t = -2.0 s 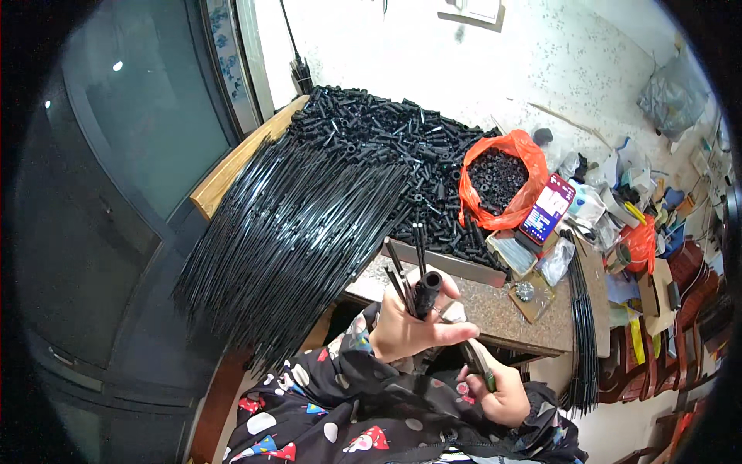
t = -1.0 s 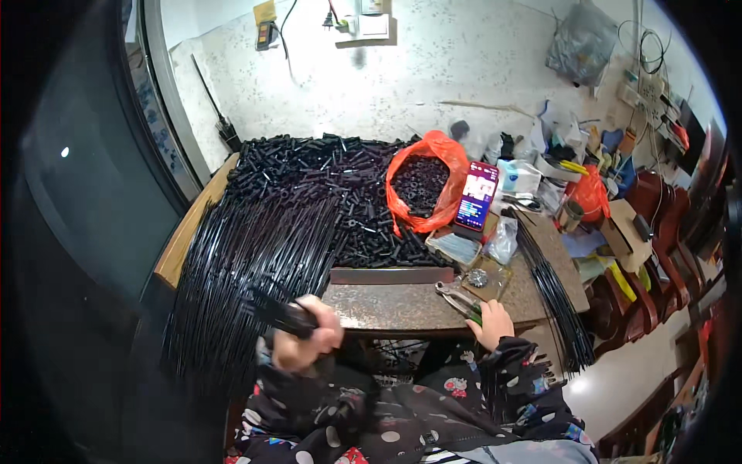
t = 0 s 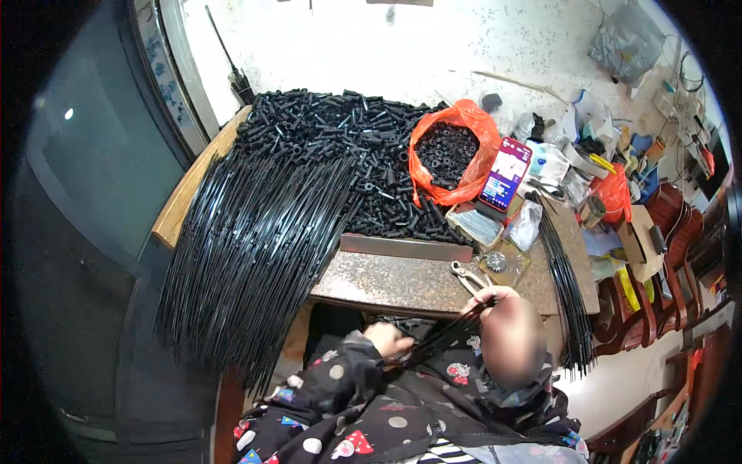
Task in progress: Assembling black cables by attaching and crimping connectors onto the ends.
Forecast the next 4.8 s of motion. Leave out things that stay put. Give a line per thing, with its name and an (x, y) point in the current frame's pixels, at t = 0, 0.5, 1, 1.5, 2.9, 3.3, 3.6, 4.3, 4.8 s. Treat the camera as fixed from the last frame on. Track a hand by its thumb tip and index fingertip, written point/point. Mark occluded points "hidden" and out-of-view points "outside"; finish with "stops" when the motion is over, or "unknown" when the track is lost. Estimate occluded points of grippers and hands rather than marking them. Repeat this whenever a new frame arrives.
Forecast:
bundle of thin black rods: (441, 339) (438, 306) (475, 238) (500, 245) (448, 307) (452, 312) (435, 301) (442, 320) (449, 298)
black plastic ring connector: hidden hidden hidden (453, 155) (459, 266) (461, 278) (452, 288) (439, 297) (447, 284)
left hand: (424, 347)/(414, 349) (459, 311)/(447, 305) (472, 171)/(466, 167) (459, 165)/(459, 158) (448, 292)/(443, 283) (459, 303)/(452, 284) (462, 310)/(452, 289) (437, 317)/(453, 308) (457, 300)/(458, 294)
right hand: (498, 318)/(491, 310) (478, 295)/(476, 293) (510, 221)/(503, 215) (528, 232)/(523, 229) (471, 292)/(468, 276) (473, 301)/(479, 286) (469, 308)/(466, 297) (462, 331)/(477, 309) (468, 317)/(478, 305)

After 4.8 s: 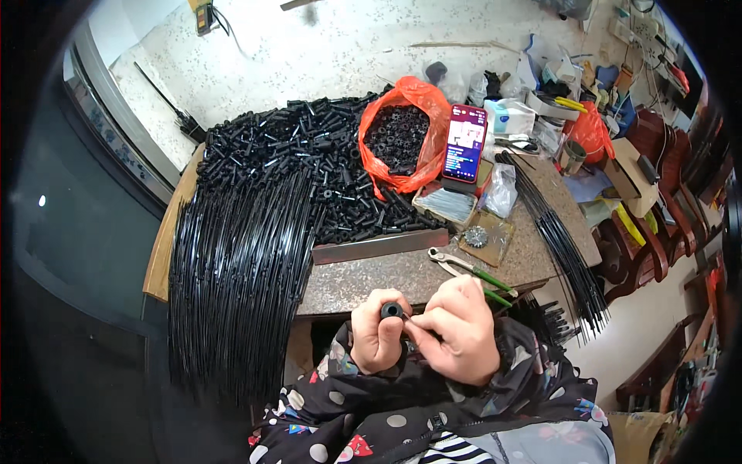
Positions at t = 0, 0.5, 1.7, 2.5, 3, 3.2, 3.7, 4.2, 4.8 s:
bundle of thin black rods: (397, 326) (365, 335) (298, 356) (341, 348) (334, 350) (336, 349) (351, 329) (363, 299) (365, 314)
green-handled pliers: (470, 274) (453, 281) (401, 347) (419, 370) (401, 363) (405, 366) (410, 351) (465, 229) (450, 226)
black plastic ring connector: (392, 311) (367, 328) (295, 346) (340, 334) (327, 336) (331, 337) (346, 318) (357, 293) (362, 309)
left hand: (401, 331)/(411, 315) (400, 341)/(404, 332) (329, 355)/(338, 322) (396, 394)/(378, 333) (392, 368)/(369, 334) (388, 360)/(370, 336) (395, 326)/(387, 312) (405, 305)/(388, 278) (414, 325)/(401, 298)
right hand: (423, 341)/(428, 329) (487, 328)/(479, 306) (444, 382)/(433, 351) (444, 417)/(436, 421) (425, 408)/(404, 389) (432, 408)/(405, 380) (432, 391)/(419, 379) (481, 266)/(480, 252) (487, 258)/(483, 243)

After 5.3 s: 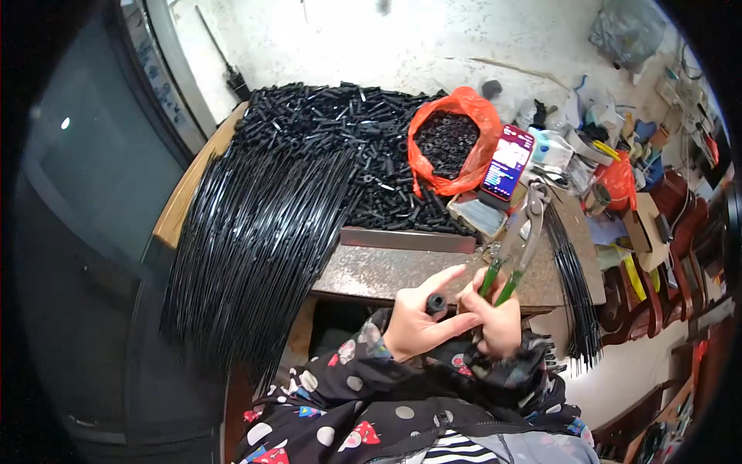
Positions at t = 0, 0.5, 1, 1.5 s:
bundle of thin black rods: (436, 312) (433, 328) (396, 326) (395, 319)
green-handled pliers: (515, 247) (516, 276) (501, 277) (445, 354)
black plastic ring connector: (436, 303) (433, 319) (396, 316) (393, 306)
left hand: (476, 328)/(469, 281) (480, 343)/(460, 287) (447, 348)/(444, 287) (440, 330)/(437, 304)
right hand: (477, 303)/(487, 296) (460, 334)/(474, 319) (474, 340)/(477, 327) (466, 396)/(441, 368)

